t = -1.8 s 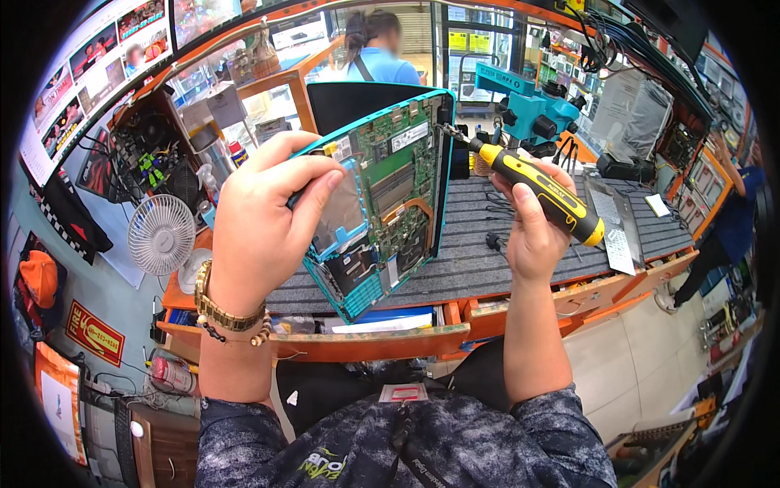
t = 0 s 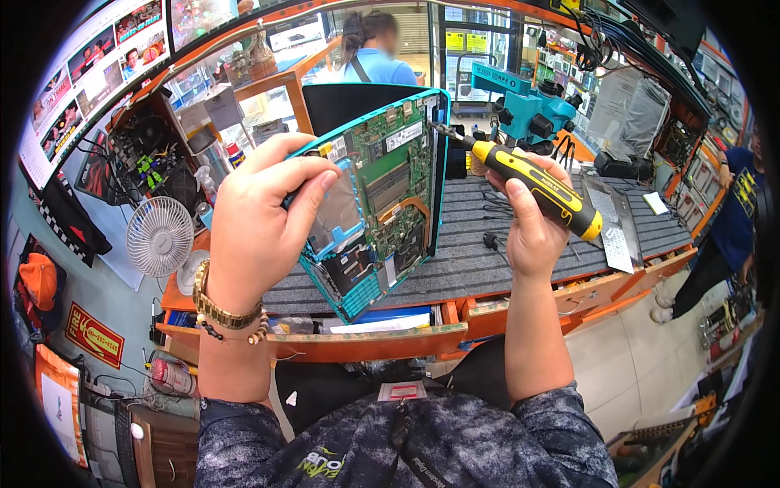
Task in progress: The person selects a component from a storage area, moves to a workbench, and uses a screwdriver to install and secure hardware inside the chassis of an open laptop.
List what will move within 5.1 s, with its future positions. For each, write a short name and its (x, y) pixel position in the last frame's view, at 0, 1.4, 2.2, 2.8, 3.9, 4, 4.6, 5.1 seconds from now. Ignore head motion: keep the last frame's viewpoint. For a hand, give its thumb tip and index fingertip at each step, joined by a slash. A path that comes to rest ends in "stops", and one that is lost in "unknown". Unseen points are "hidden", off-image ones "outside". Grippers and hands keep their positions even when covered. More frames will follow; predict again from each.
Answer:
yellow and black electric screwdriver: (533, 187) (535, 187) (496, 197) (492, 195) hidden hidden hidden hidden
left hand: (325, 177)/(328, 169) (331, 179)/(330, 170) (334, 180)/(340, 164) (333, 181)/(334, 170) (324, 183)/(325, 173) (327, 183)/(328, 172) (274, 209)/(271, 210) (275, 224)/(273, 225)
right hand: (513, 182)/(536, 157) (519, 184)/(541, 157) (503, 213)/(495, 164) (501, 209)/(494, 163) (470, 125)/(463, 99) (447, 109)/(432, 85) stops

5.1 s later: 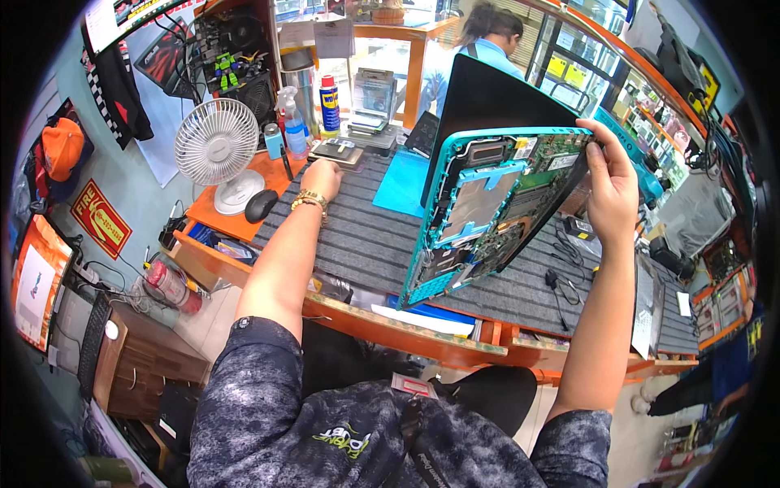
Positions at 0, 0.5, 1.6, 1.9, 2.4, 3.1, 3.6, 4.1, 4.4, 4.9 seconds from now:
yellow and black electric screwdriver: hidden hidden (628, 292) (628, 292) (628, 292) (608, 293) (652, 306) (605, 324) (588, 329) (569, 328)
left hand: (342, 174)/(339, 174) (330, 148)/(324, 150) (589, 134)/(564, 129) (582, 137)/(557, 128) (590, 138)/(563, 130) (610, 105)/(585, 96) (480, 189)/(508, 112) (462, 176)/(479, 124) (453, 168)/(473, 116) (441, 161)/(469, 106)
right hand: (593, 146)/(582, 122) (590, 142)/(579, 120) (578, 142)/(589, 123) (587, 158)/(599, 138) (598, 255)/(610, 250) (590, 297)/(603, 296) (630, 297)/(633, 300) (580, 332)/(590, 315) (569, 344)/(577, 330) (540, 337)/(555, 333)

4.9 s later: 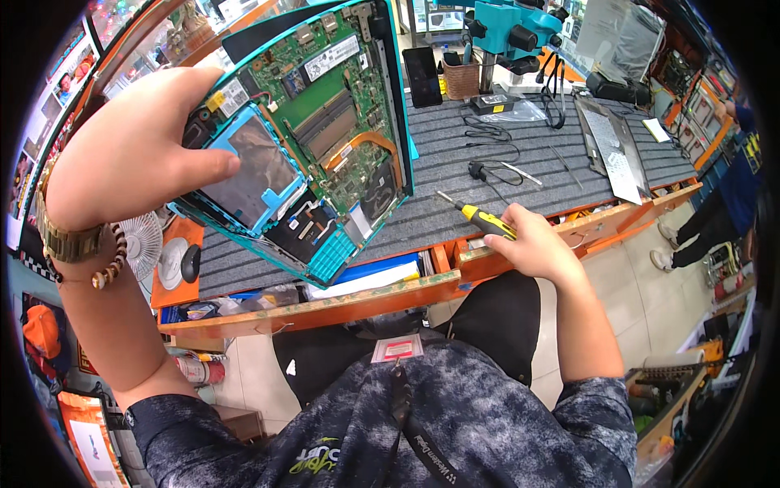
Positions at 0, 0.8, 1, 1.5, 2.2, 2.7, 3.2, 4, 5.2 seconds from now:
yellow and black electric screwdriver: (495, 227) (465, 231) (463, 231) (461, 230) (463, 229) (465, 229) (462, 229) (463, 230) (439, 236)
left hand: (209, 163)/(214, 91) (209, 165)/(217, 94) (211, 165)/(216, 93) (213, 164)/(216, 93) (213, 162)/(218, 93) (216, 162)/(221, 92) (210, 163)/(223, 76) (214, 172)/(240, 140) (249, 195)/(247, 177)
right hand: (491, 242)/(510, 228) (460, 247)/(479, 232) (460, 246)/(478, 231) (460, 246)/(477, 229) (461, 244)/(477, 229) (462, 245)/(478, 229) (460, 246)/(475, 230) (460, 247)/(477, 230) (438, 266)/(449, 227)

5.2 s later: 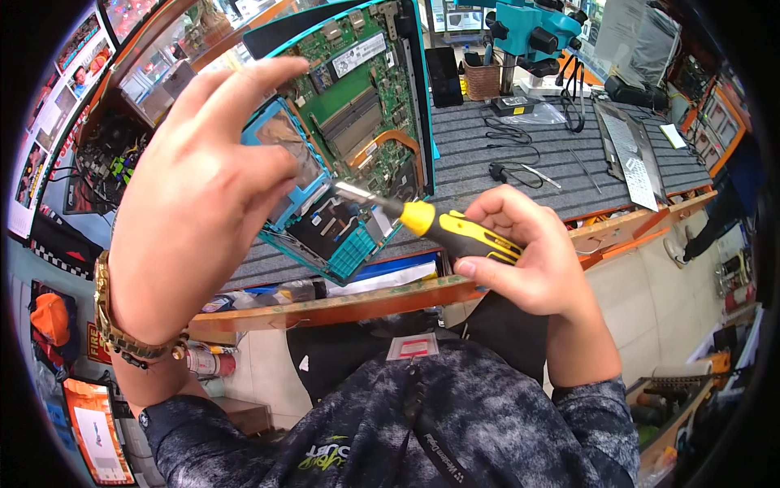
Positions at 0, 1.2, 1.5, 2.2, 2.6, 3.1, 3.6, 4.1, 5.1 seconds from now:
yellow and black electric screwdriver: (469, 238) (484, 233) stops
left hand: (273, 189)/(272, 171) (264, 169)/(267, 145) (263, 169)/(266, 145) (264, 169)/(264, 146) (261, 169)/(265, 147) (262, 167)/(266, 145) (261, 169)/(267, 146) (262, 167)/(266, 144) (277, 175)/(282, 151)
right hand: (463, 267)/(475, 228) (482, 247)/(498, 232) (480, 249)/(496, 232) (481, 247)/(497, 233) (480, 246)/(495, 232) (481, 247)/(497, 233) (481, 248)/(497, 234) (481, 249)/(498, 234) (485, 261)/(491, 228)

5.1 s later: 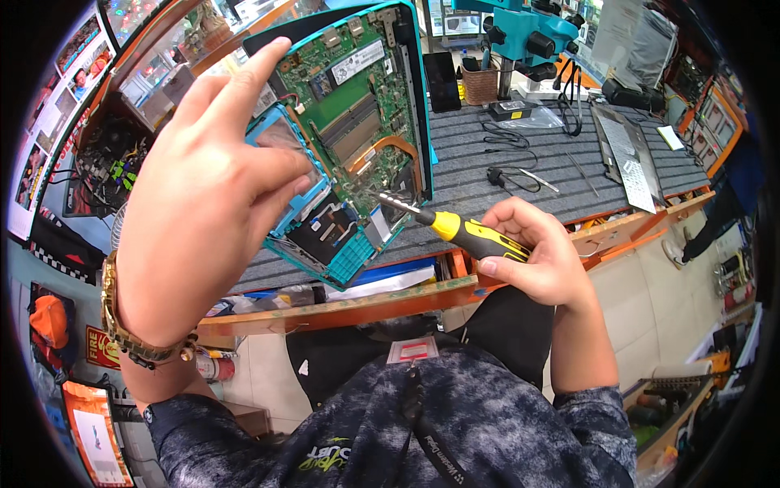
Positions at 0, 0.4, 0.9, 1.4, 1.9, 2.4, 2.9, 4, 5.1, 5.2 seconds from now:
yellow and black electric screwdriver: (483, 240) (448, 226) (515, 214) (487, 239) stops
left hand: (278, 180)/(283, 157) (279, 182)/(289, 153) (278, 170)/(272, 157) (271, 166)/(267, 152) (271, 162)/(267, 148) (274, 158)/(264, 147) stops
right hand: (482, 264)/(487, 232) (444, 259)/(447, 213) (513, 238)/(522, 213) (486, 254)/(502, 238) (479, 253)/(496, 235) unknown

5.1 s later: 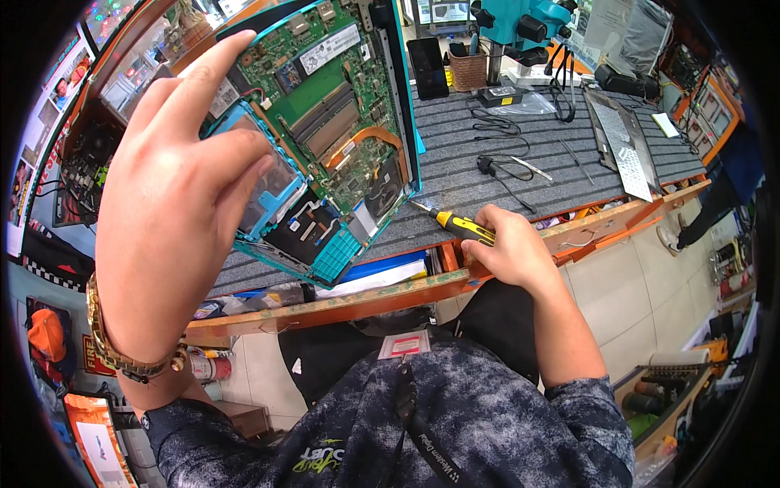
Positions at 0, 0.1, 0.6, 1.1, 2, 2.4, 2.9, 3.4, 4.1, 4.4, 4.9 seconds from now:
open teal laptop with exposed motherboard: (311, 129) (311, 129) (311, 130) (311, 130) (307, 135) (307, 134) (304, 142) (299, 142) (316, 140) (324, 138) (325, 138)
yellow and black electric screwdriver: (472, 231) (472, 231) (472, 231) (485, 237) (439, 212) (456, 212) (572, 162) hidden hidden hidden hidden
left hand: (242, 157)/(237, 146) (242, 157)/(237, 146) (242, 157)/(235, 147) (242, 160)/(238, 144) (251, 172)/(251, 152) (249, 171)/(244, 157) (256, 168)/(243, 155) (259, 175)/(243, 163) (127, 135)/(131, 120) (175, 160)/(178, 161) (241, 192)/(238, 194)
right hand: (470, 247)/(487, 229) (471, 247)/(487, 230) (472, 245)/(489, 229) (483, 252)/(499, 232) (436, 243)/(447, 195) (454, 238)/(465, 193) (568, 170)/(585, 167) (491, 72)/(495, 34) outside outside outside

